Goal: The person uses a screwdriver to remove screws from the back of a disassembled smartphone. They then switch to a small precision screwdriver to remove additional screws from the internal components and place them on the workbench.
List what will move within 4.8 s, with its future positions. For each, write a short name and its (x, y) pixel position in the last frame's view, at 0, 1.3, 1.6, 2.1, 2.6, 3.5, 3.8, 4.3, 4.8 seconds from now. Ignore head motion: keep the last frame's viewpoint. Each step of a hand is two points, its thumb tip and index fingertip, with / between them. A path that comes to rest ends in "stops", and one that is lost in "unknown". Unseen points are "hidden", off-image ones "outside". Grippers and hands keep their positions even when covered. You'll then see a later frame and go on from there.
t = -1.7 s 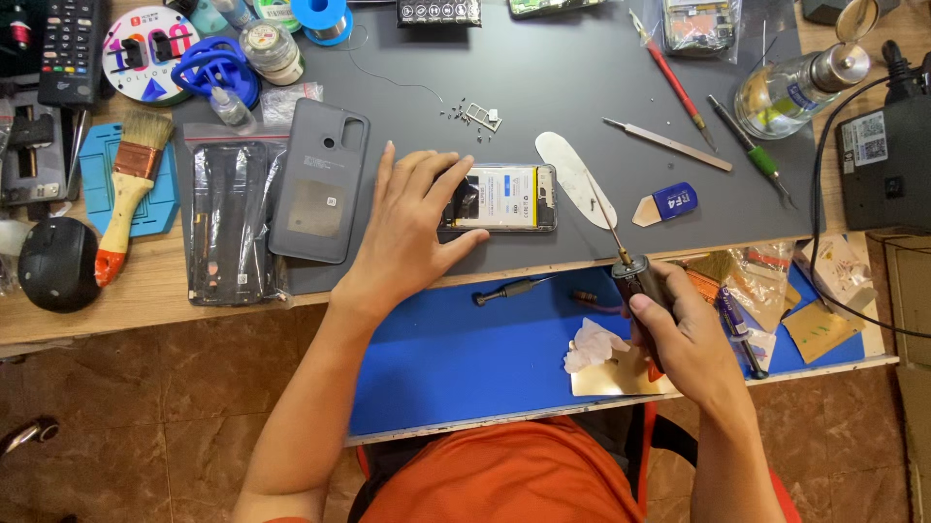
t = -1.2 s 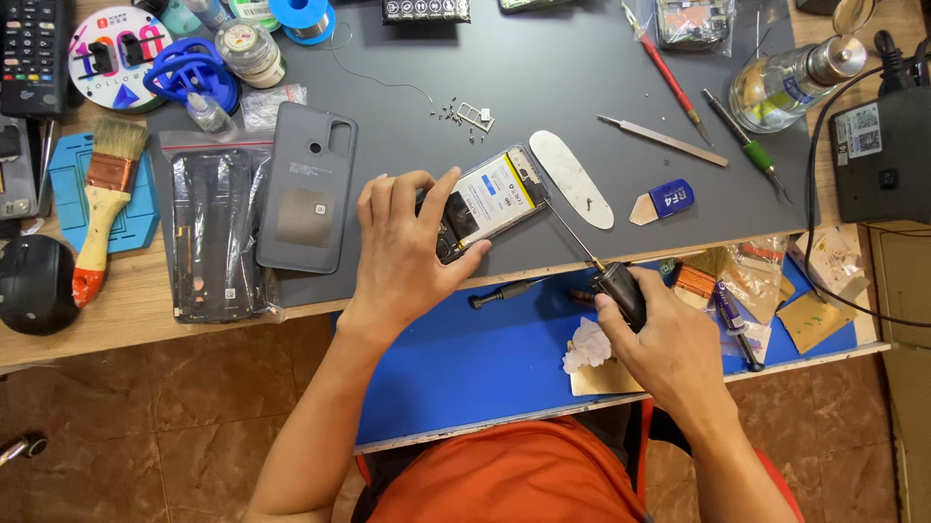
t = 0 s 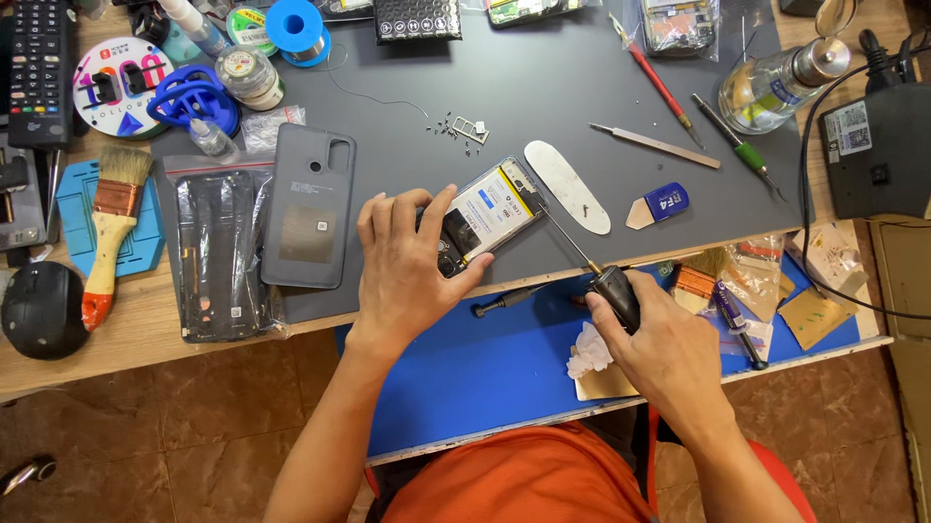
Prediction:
black rotary tool with long metal shaft: (617, 296) (616, 276) (617, 277) (603, 262) (597, 239) (598, 240) (590, 238) (585, 230) (566, 247)
left hand: (486, 258)/(450, 190) (486, 259)/(454, 191) (487, 260)/(455, 190) (486, 258)/(454, 191) (484, 259)/(452, 189) (486, 260)/(449, 186) (493, 259)/(442, 181) (462, 281)/(403, 206) (460, 279)/(404, 207)
right hand: (592, 300)/(617, 286) (591, 280)/(624, 267) (592, 284)/(628, 271) (580, 268)/(618, 258) (567, 246)/(612, 237) (571, 248)/(613, 234) (562, 249)/(608, 229) (564, 243)/(608, 235) (546, 263)/(587, 246)

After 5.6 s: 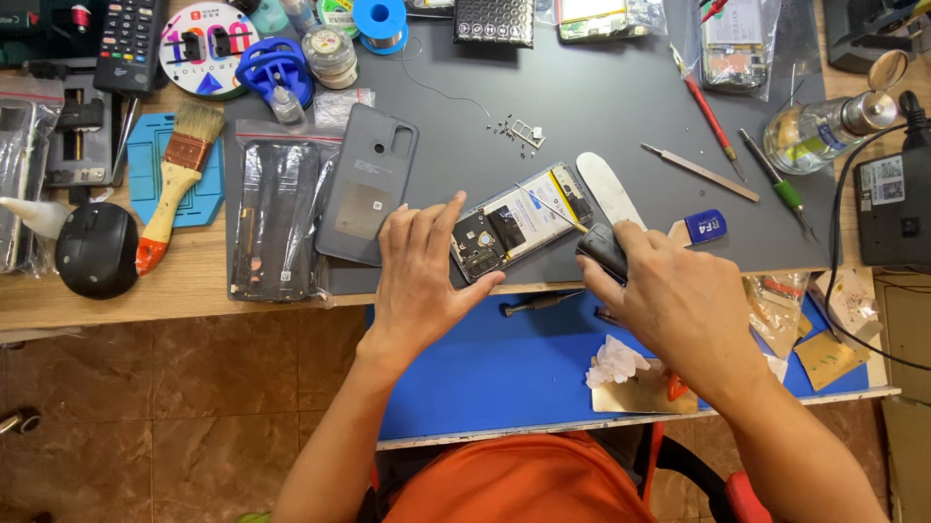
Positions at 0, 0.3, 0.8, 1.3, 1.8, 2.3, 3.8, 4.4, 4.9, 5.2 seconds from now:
opened smartphone with exposed battery: (516, 222) (518, 222) (502, 216) (485, 246) (464, 293) (471, 272) stops
black rotary tool with long metal shaft: (607, 251) (597, 259) (642, 234) (575, 276) (600, 338) (625, 313) (624, 314) (619, 319) (617, 326) (614, 328)
left hand: (501, 274)/(460, 197) (501, 273)/(460, 196) (457, 242)/(455, 172) (506, 338)/(466, 310) (475, 326)/(473, 303) (487, 330)/(476, 278) (477, 317)/(477, 261) stops
right hand: (586, 263)/(630, 257) (576, 270)/(617, 260) (607, 256)/(646, 234) (549, 298)/(569, 266) (597, 342)/(577, 318) (600, 330)/(607, 270) (603, 325)/(608, 276) (601, 331)/(604, 283) (599, 339)/(602, 291) (597, 341)/(599, 293)

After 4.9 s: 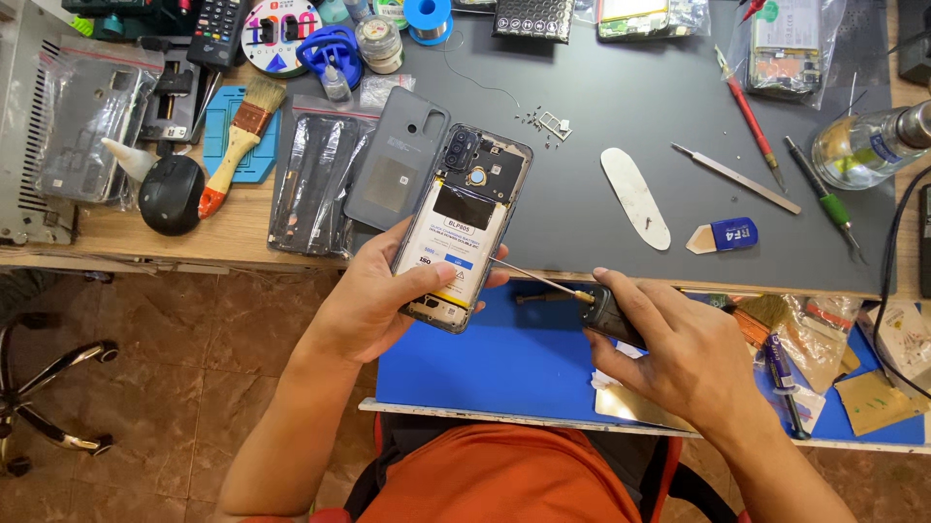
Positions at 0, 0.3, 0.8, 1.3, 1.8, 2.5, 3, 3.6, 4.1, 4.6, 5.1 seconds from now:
opened smartphone with exposed battery: (461, 230) (462, 232) (459, 228) (456, 223) (454, 228) (429, 207) (393, 198) (410, 206) (438, 224) (454, 233) (454, 243)
black rotary tool with long metal shaft: (614, 315) (611, 316) (612, 316) (596, 326) (591, 333) (612, 315) (567, 326) (561, 318) (566, 305) (574, 298) (594, 294)
left hand: (459, 273)/(471, 226) (460, 274)/(472, 226) (454, 269)/(473, 218) (450, 266)/(470, 212) (445, 270)/(469, 215) (446, 262)/(451, 197) (451, 211)/(432, 180) (468, 222)/(452, 194) (493, 246)/(486, 217) (500, 257)/(498, 227) (490, 271)/(489, 234)
right hand: (596, 328)/(601, 278) (594, 329)/(598, 278) (590, 329)/(600, 273) (583, 339)/(586, 284) (575, 350)/(580, 293) (589, 332)/(598, 271) (549, 337)/(550, 282) (540, 328)/(545, 277) (545, 316)/(551, 263) (553, 311)/(564, 257) (572, 306)/(585, 249)

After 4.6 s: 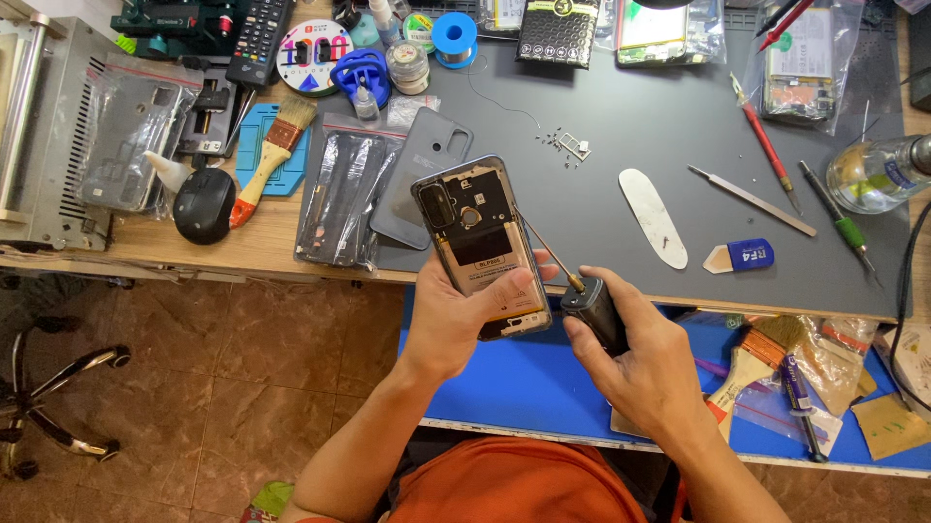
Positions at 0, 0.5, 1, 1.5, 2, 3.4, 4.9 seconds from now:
opened smartphone with exposed battery: (482, 248) (481, 258) (477, 282) (470, 287) (466, 293) (465, 293) (516, 302)
black rotary tool with long metal shaft: (595, 314) (614, 310) (644, 318) (639, 323) (638, 326) (634, 334) (579, 364)
left hand: (527, 272)/(524, 243) (518, 286)/(515, 250) (490, 273)/(508, 262) (482, 277)/(498, 267) (477, 281)/(495, 273) (478, 286)/(494, 275) (532, 305)/(534, 289)
right hand: (574, 326)/(584, 273) (592, 322)/(606, 266) (625, 323)/(640, 273) (620, 330)/(634, 280) (620, 336)/(633, 283) (614, 345)/(629, 293) (573, 289)/(576, 220)

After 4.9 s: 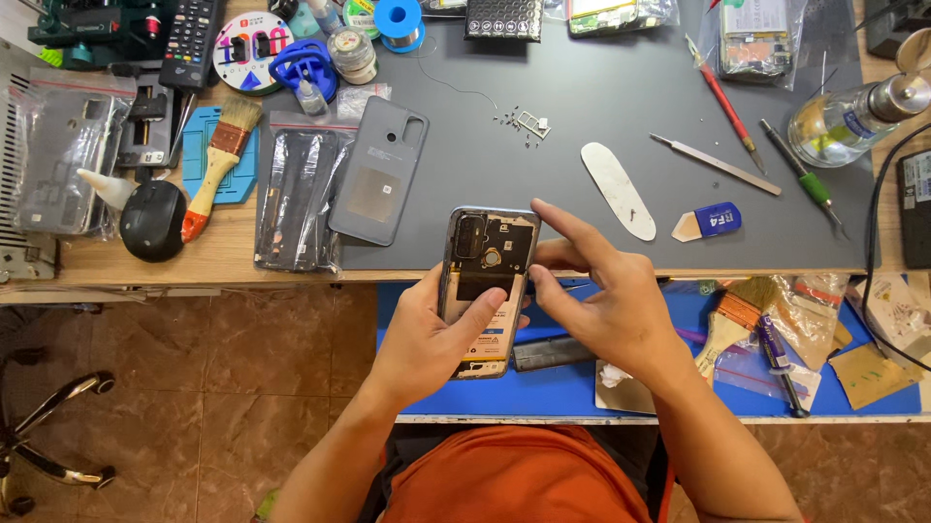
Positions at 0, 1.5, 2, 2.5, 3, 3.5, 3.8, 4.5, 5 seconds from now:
opened smartphone with exposed battery: (484, 292) (478, 287) (475, 287) (485, 267) (500, 272) (497, 305) (479, 294) (530, 224) (520, 218)
left hand: (500, 295)/(503, 277) (495, 287)/(496, 265) (512, 284)/(514, 259) (500, 282)/(490, 258) (507, 294)/(500, 265) (532, 309)/(533, 280) (502, 283)/(505, 257) (483, 252)/(498, 229) (514, 126)/(510, 122)
right hand: (540, 274)/(536, 203) (528, 259)/(518, 206) (540, 235)/(522, 208) (519, 255)/(521, 246) (536, 244)/(540, 252) (530, 229)/(538, 221) (557, 219)/(538, 212) (560, 277)/(554, 191) (554, 265)/(544, 191)

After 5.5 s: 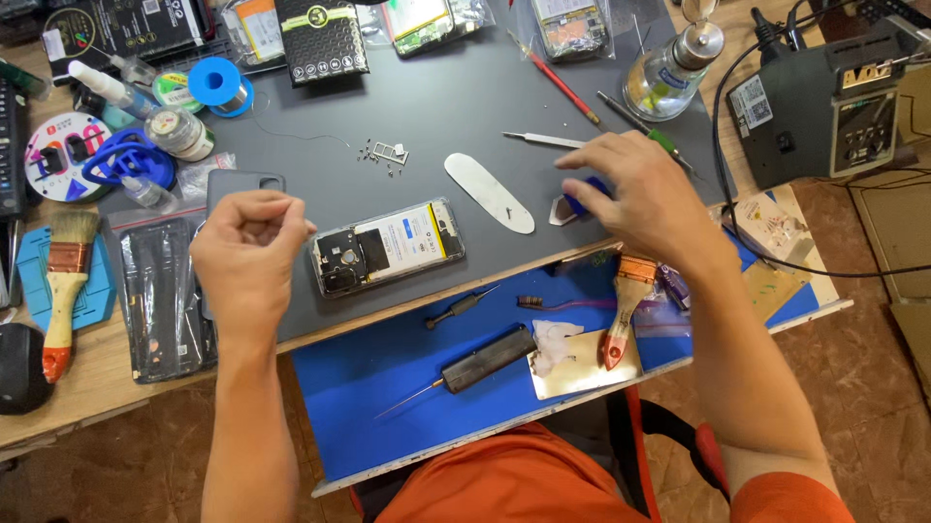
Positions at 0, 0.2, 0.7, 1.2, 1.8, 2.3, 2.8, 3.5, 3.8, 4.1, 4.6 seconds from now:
gray precision screwdriver: (460, 307) (460, 307) (458, 313) (504, 270) (516, 265) (529, 202) (483, 182) (452, 195) (439, 208) stops
blue RF4 pry tool: (580, 200) (587, 176) (584, 185) stops
tiny screw: hidden hidden (370, 290) (463, 303) (469, 291) (460, 234) (446, 216) hidden hidden hidden hidden
left hand: (298, 211)/(284, 210) (296, 236)/(276, 239) (377, 305)/(359, 293) (451, 310)/(439, 301) (459, 296)/(441, 293) (428, 258)/(432, 231) (406, 239)/(439, 209) (405, 231)/(439, 212) stops
right hand: (565, 187)/(561, 169) (578, 191)/(582, 158) (473, 326)/(455, 320) (510, 279)/(542, 220) (524, 273)/(564, 224) (521, 218)/(576, 170) (481, 206)/(503, 144) (454, 212)/(464, 164) (439, 232)/(442, 194) (439, 217)/(418, 190) (446, 218)/(439, 192)

